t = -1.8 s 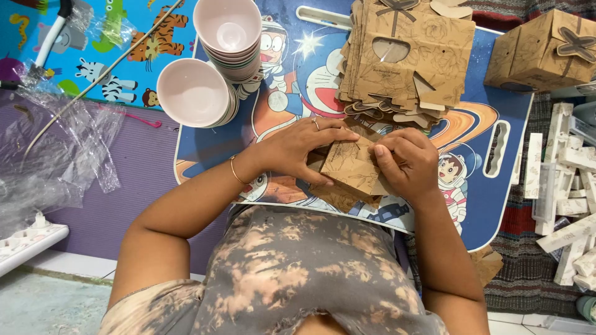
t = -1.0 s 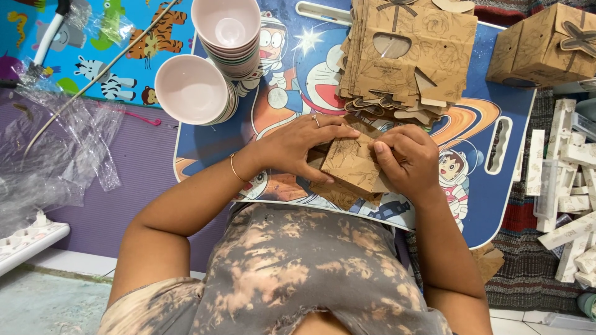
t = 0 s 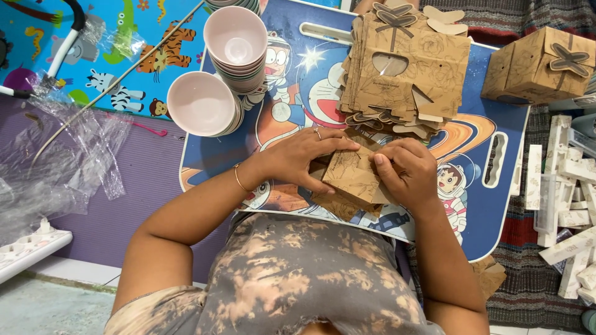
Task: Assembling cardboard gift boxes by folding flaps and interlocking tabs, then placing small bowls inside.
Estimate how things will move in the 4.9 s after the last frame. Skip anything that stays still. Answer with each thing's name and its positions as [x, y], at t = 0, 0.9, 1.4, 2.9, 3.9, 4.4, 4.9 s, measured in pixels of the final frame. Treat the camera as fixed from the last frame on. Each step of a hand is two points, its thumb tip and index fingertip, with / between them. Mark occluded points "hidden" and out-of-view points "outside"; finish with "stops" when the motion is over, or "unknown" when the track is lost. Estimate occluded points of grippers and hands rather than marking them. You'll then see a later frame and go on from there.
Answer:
brown cardboard gift box: [355, 177] [355, 176] [355, 177] [343, 163] [347, 175] [350, 179] [358, 172]
left hand: [333, 197]/[356, 146] [333, 197]/[356, 146] [334, 197]/[358, 146] [312, 145]/[340, 117] [326, 139]/[344, 120] [330, 153]/[345, 133] [321, 141]/[347, 123]
right hand: [378, 154]/[375, 155] [377, 152]/[376, 155] [378, 154]/[377, 156] [395, 206]/[386, 143] [377, 149]/[381, 151] [382, 164]/[381, 143] [402, 153]/[404, 146]

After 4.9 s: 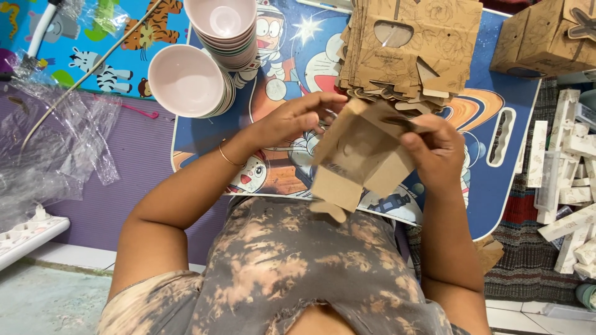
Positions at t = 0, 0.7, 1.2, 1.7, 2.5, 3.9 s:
brown cardboard gift box: [359, 154] [349, 147] [353, 153] [361, 154] [361, 161] [343, 158]
left hand: [320, 121]/[347, 101] [317, 164]/[346, 99] [320, 176]/[347, 103] [318, 126]/[346, 99] [323, 142]/[333, 140] [317, 139]/[323, 139]
right hand: [405, 132]/[408, 125] [383, 136]/[392, 127] [427, 114]/[378, 111] [397, 151]/[385, 130] [398, 150]/[385, 138] [372, 150]/[367, 129]

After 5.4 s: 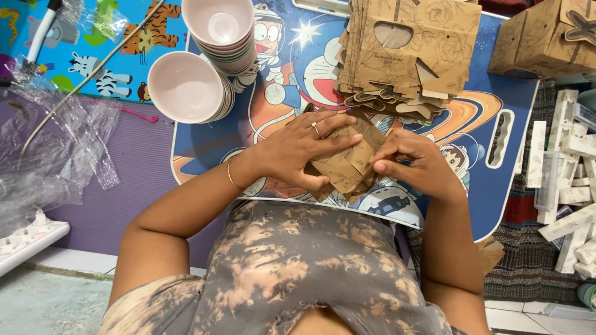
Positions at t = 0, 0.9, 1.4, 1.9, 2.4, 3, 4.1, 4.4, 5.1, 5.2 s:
left hand: [331, 186]/[359, 140] [341, 184]/[363, 133] [344, 184]/[361, 130] stops
right hand: [374, 165]/[370, 158] [366, 146]/[384, 141] [361, 147]/[373, 131] [362, 143]/[365, 134] [362, 143]/[368, 135] [362, 144]/[368, 136] [366, 141]/[368, 132] [370, 142]/[370, 127] stops

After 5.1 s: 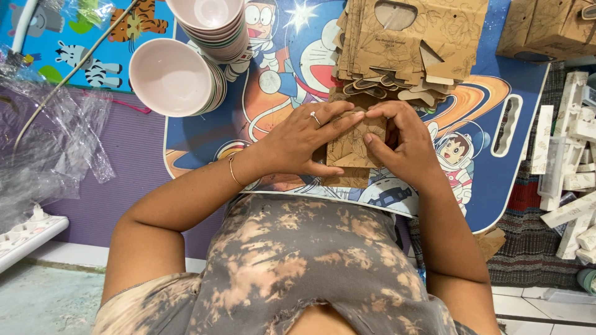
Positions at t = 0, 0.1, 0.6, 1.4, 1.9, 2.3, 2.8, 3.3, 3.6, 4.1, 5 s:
left hand: [344, 176]/[360, 117] [344, 176]/[360, 117] [343, 176]/[360, 117] [345, 174]/[364, 133] [341, 175]/[363, 124] [338, 160]/[348, 95] [331, 126]/[342, 120] [325, 113]/[336, 92] [323, 111]/[336, 91] [326, 120]/[337, 96] [325, 120]/[340, 101]
right hand: [368, 133]/[371, 115] [367, 133]/[370, 115] [364, 135]/[371, 115] [370, 140]/[375, 104] [388, 116]/[384, 97] [389, 175]/[382, 108] [393, 126]/[392, 114] [383, 123]/[389, 119] [384, 119]/[387, 118] stops

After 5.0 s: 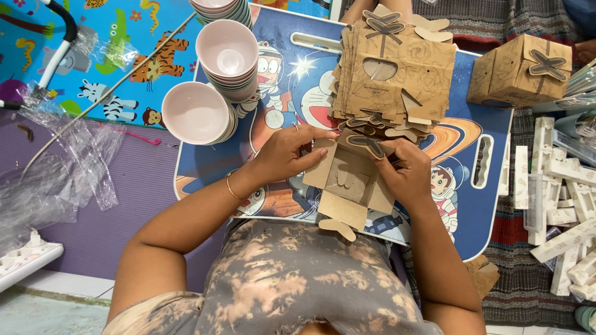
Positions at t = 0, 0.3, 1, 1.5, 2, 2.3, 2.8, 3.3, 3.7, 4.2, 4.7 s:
left hand: [322, 150]/[335, 135] [324, 149]/[335, 135] [324, 149]/[335, 135] [316, 147]/[330, 135] [322, 160]/[342, 167] [323, 171]/[336, 173] [319, 166]/[325, 168] [323, 173]/[334, 171] [322, 175]/[332, 173] [322, 171]/[329, 170] [321, 170]/[331, 167]
right hand: [374, 150]/[376, 147] [373, 149]/[376, 146] [373, 149]/[376, 146] [378, 145]/[382, 134] [385, 145]/[388, 130] [382, 143]/[389, 128] [381, 144]/[381, 141] [369, 151]/[371, 136] [366, 154]/[369, 151] [356, 172]/[357, 171] [361, 171]/[361, 167]

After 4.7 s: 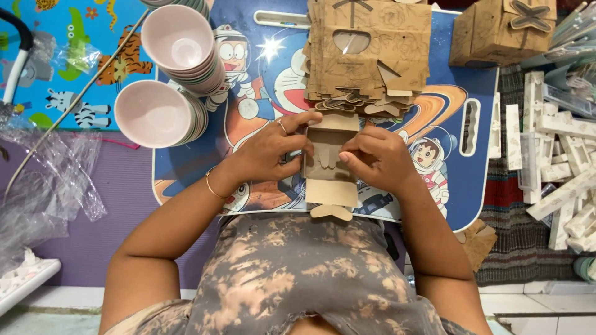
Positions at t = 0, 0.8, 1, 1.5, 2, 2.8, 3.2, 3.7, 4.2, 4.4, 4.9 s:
brown cardboard gift box: [332, 160] [331, 160] [330, 158] [327, 178] [332, 172] [334, 162] [329, 184] [329, 164] [330, 158] stops
small pink bowl: [152, 114] [152, 114] [152, 114] [152, 114] [157, 109] [155, 117] [239, 116] [344, 118] [363, 114] [368, 115] [368, 114]
left hand: [302, 158]/[312, 154] [310, 159]/[316, 148] [310, 159]/[315, 148] [311, 165]/[294, 158] [305, 158]/[288, 150] [321, 161]/[301, 151] [317, 162]/[297, 153] [312, 155]/[316, 140] stops
right hand: [342, 154]/[343, 150] [353, 132]/[353, 127] [354, 131]/[352, 126] [258, 132]/[253, 124] [180, 134]/[170, 127] [169, 153]/[188, 137] [251, 168]/[252, 149] [344, 146]/[346, 137] [363, 146]/[363, 135] [373, 148]/[369, 136] [376, 144]/[373, 137]

